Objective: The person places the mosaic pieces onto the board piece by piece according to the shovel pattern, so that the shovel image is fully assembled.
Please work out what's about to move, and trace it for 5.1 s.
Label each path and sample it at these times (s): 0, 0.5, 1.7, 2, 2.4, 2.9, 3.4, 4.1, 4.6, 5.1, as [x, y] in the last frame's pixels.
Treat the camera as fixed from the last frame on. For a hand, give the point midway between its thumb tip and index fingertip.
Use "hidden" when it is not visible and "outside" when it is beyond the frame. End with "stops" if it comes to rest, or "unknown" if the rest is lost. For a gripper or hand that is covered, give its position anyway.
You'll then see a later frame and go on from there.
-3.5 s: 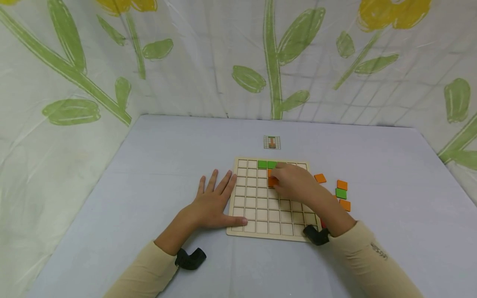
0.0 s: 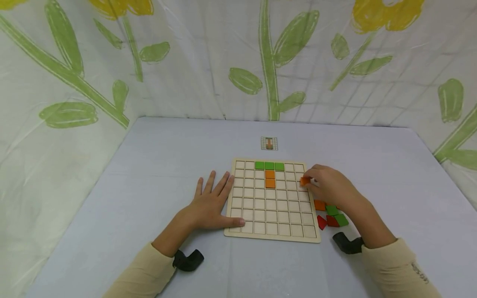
orange square tile: [305, 181] [297, 184] [284, 187] [281, 188] [274, 190] [270, 193] stops
right hand: [302, 184] [294, 187] [280, 190] [276, 192] [272, 194] [269, 197] [268, 199] [298, 202] [323, 206] [324, 204]

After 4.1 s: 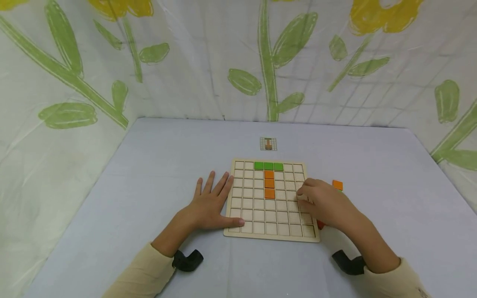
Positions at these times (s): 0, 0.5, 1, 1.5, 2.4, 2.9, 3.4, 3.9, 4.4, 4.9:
orange square tile: [318, 205] [318, 205] [318, 205] [318, 205] [318, 204] [318, 204] [314, 203] [303, 202] [294, 201] [281, 201]
right hand: [297, 202] [322, 206] [323, 204] [319, 206] [316, 209] [315, 209] [311, 208] [300, 206] [290, 205] [279, 206]

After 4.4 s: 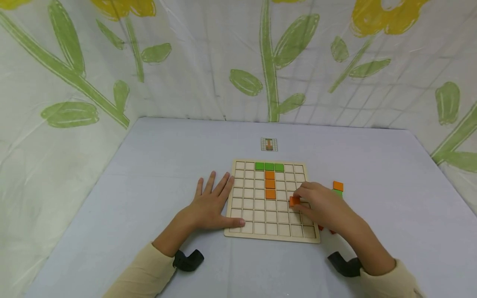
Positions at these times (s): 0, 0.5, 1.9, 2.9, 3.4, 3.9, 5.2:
orange square tile: [294, 201] [282, 202] [258, 204] stops
orange square tile: hidden hidden [328, 207] [327, 205] [326, 203] [324, 202] [311, 195]
right hand: [291, 205] [279, 207] [258, 209] [315, 202] [320, 207] [320, 206] [302, 199]

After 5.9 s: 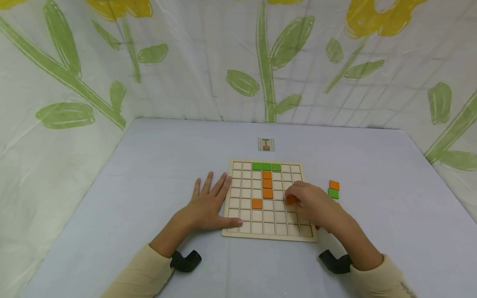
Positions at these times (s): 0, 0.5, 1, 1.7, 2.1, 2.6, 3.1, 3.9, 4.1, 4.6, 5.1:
orange square tile: [291, 199] [279, 205] [275, 205] [269, 204] stops
orange square tile: hidden [337, 208] [337, 208] [337, 208] [337, 208] hidden hidden [322, 199] [320, 197] [310, 198] [298, 200]
right hand: [286, 203] [274, 209] [270, 209] [267, 210] [274, 209] [332, 207] [328, 204] [317, 201] [314, 199] [303, 201] [291, 204]

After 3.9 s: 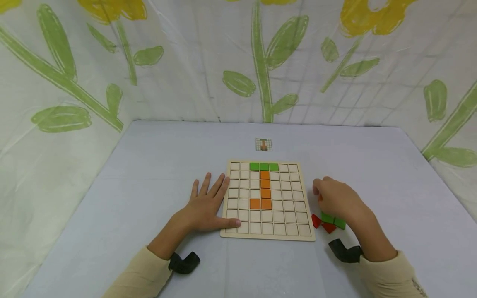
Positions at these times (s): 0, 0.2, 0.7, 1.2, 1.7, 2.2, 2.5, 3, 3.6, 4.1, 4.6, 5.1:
orange square tile: [320, 198] [318, 196] [307, 198] [295, 200] [286, 203] [282, 205] [278, 205] stops
right hand: [314, 200] [312, 198] [301, 200] [289, 204] [281, 208] [275, 210] [274, 210] [276, 208] [301, 189] [329, 184] [323, 187] [321, 189]

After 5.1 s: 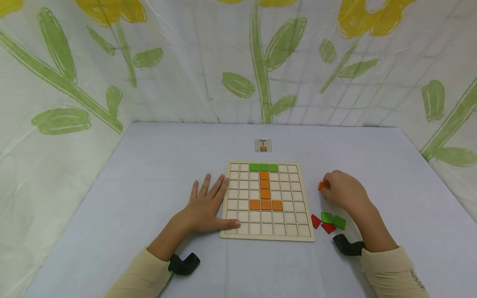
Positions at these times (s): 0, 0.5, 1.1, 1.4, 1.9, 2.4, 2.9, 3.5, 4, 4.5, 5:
orange square tile: [323, 185] [320, 186] [312, 188] [311, 189] [308, 190] [302, 194] [294, 199] [283, 206] [277, 212] [270, 215] [265, 216]
right hand: [321, 189] [316, 190] [309, 192] [308, 192] [304, 193] [298, 197] [290, 204] [281, 212] [274, 217] [268, 219] [265, 222]

